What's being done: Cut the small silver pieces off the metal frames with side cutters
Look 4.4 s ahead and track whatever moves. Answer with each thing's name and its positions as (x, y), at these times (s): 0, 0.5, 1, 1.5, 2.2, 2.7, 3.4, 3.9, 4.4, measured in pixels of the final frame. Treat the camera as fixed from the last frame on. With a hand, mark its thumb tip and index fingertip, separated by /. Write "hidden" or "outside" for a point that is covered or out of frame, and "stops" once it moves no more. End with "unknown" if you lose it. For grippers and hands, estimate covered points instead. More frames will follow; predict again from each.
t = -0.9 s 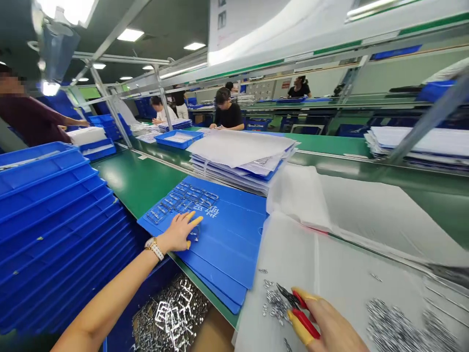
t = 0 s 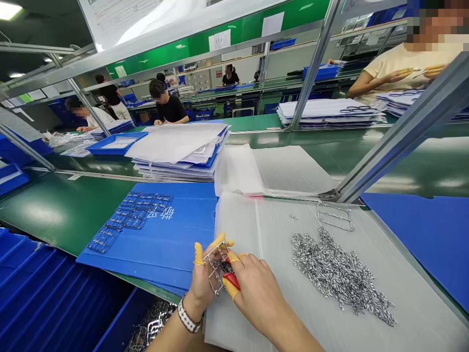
red-handled side cutters: (230, 277) (231, 277) (231, 278) (243, 267) (241, 268) (246, 277) (244, 275) (239, 283) (246, 276)
silver metal frame: (218, 267) (219, 268) (221, 269) (225, 271) (226, 271) (224, 265) (225, 264) (227, 260) (224, 257)
left hand: (197, 241)/(223, 237) (202, 245)/(224, 238) (205, 247)/(225, 238) (204, 243)/(231, 240) (207, 245)/(232, 240) (201, 239)/(226, 235) stops
right hand: (232, 275)/(227, 258) (232, 276)/(227, 262) (236, 278)/(231, 267) (245, 266)/(245, 262) (244, 266)/(244, 263) (250, 276)/(249, 270) (251, 274)/(249, 270) (244, 281)/(241, 273) (246, 275)/(245, 268)

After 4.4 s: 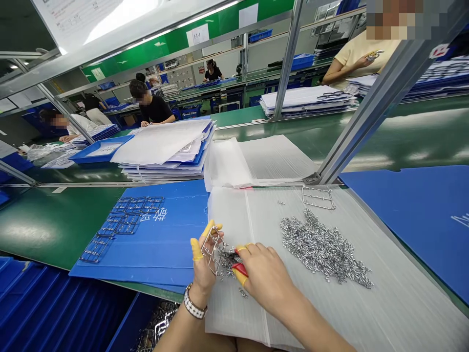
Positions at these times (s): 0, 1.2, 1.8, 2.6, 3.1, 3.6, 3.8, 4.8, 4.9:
red-handled side cutters: (239, 265) (226, 264) (227, 266) (238, 256) (236, 255) (244, 259) (242, 262) (235, 271) (234, 270)
silver metal frame: (213, 249) (212, 257) (215, 258) (220, 260) (219, 260) (216, 255) (218, 255) stops
left hand: (195, 237)/(212, 224) (191, 236)/(216, 229) (197, 238)/(220, 231) (200, 237)/(224, 232) (200, 237)/(224, 231) (196, 234)/(221, 229) (198, 233)/(222, 229) (197, 233)/(220, 226) (196, 234)/(220, 226)
right hand: (239, 264)/(237, 257) (224, 265)/(223, 253) (227, 266)/(225, 252) (236, 255)/(241, 251) (235, 254)/(238, 250) (243, 258)/(245, 253) (245, 263)/(246, 257) (237, 268)/(238, 263) (239, 268)/(237, 262)

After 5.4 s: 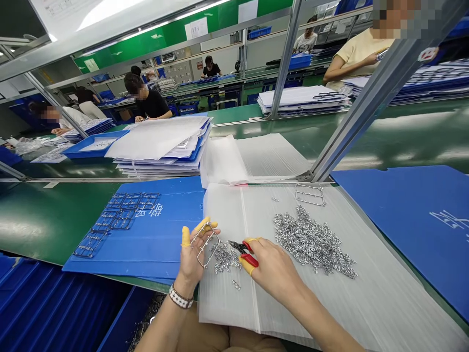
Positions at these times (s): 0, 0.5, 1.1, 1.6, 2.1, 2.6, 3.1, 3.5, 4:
silver metal frame: (205, 243) (134, 291) hidden hidden hidden hidden hidden hidden hidden
left hand: (187, 226)/(210, 220) (115, 270)/(146, 260) (207, 251)/(209, 246) (210, 247)/(212, 248) (216, 247)/(216, 248) (220, 253)/(220, 256) (220, 256)/(221, 259) (223, 252)/(220, 253) (216, 248)/(214, 248)
right hand: (247, 255)/(245, 245) (241, 256)/(238, 247) (238, 253)/(237, 244) (252, 254)/(251, 245) (239, 258)/(235, 249) (242, 264)/(236, 255) (246, 266)/(239, 260) (242, 255)/(238, 251) (234, 259)/(228, 251)

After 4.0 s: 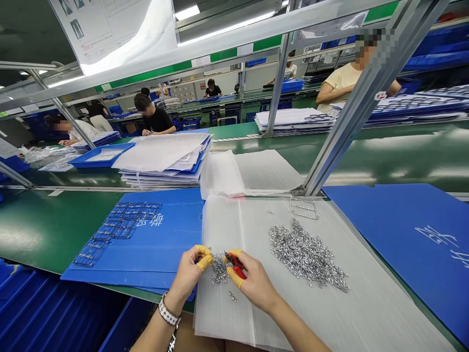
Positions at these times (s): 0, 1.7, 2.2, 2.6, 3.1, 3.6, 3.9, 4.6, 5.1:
red-handled side cutters: (236, 265) (243, 260) (258, 265) (243, 263) (214, 265) (214, 267) (214, 266) (227, 260) (226, 260)
silver metal frame: (150, 212) (163, 221) (163, 215) (186, 247) (204, 261) (205, 260) (205, 258) (213, 264) (214, 263)
left hand: (213, 257)/(211, 257) (165, 230)/(171, 210) (164, 216)/(164, 199) (171, 231)/(192, 223) (187, 239)/(209, 233) (190, 241)/(210, 234) (191, 242)/(210, 235) (196, 242)/(218, 237) (198, 243)/(218, 238)
right hand: (230, 268)/(224, 260) (241, 261)/(234, 247) (254, 267)/(248, 248) (241, 267)/(236, 251) (215, 265)/(215, 260) (214, 266)/(214, 260) (217, 267)/(215, 261) (228, 258)/(230, 255) (229, 259)/(230, 257)

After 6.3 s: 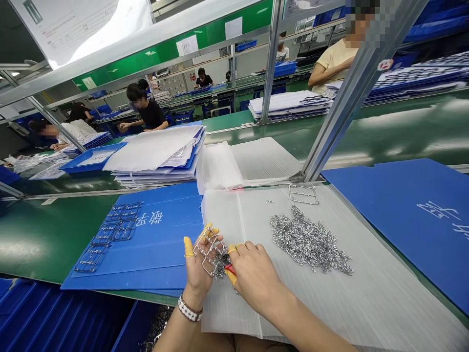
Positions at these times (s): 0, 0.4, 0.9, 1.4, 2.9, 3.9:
red-handled side cutters: (229, 266) (225, 268) (223, 267) (234, 248) (218, 261) (230, 253)
silver metal frame: (210, 251) (210, 251) (210, 248) (209, 246) (207, 258) (215, 260)
left hand: (187, 236)/(209, 227) (189, 237)/(210, 228) (189, 236)/(209, 227) (201, 243)/(206, 226) (188, 239)/(210, 231) (195, 237)/(218, 229)
right hand: (231, 265)/(233, 258) (228, 267)/(228, 260) (227, 268)/(228, 259) (226, 250)/(229, 248) (216, 261)/(217, 255) (231, 253)/(233, 249)

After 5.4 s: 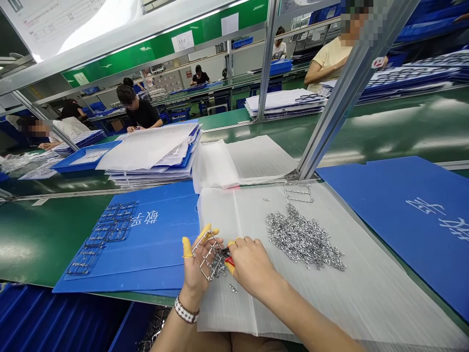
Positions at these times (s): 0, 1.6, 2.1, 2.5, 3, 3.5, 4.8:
red-handled side cutters: (229, 259) (231, 259) (225, 257) (215, 258) (214, 264) (227, 246) (218, 246)
small silver piece: hidden hidden hidden hidden (205, 271) (209, 251) (208, 252)
left hand: (186, 236)/(210, 227) (177, 236)/(199, 224) (112, 326)/(120, 310) unknown
right hand: (231, 258)/(232, 253) (234, 259)/(234, 255) (227, 260)/(222, 253) (222, 260)/(217, 258) (220, 268)/(210, 264) (222, 251)/(217, 243) (217, 253)/(213, 245)

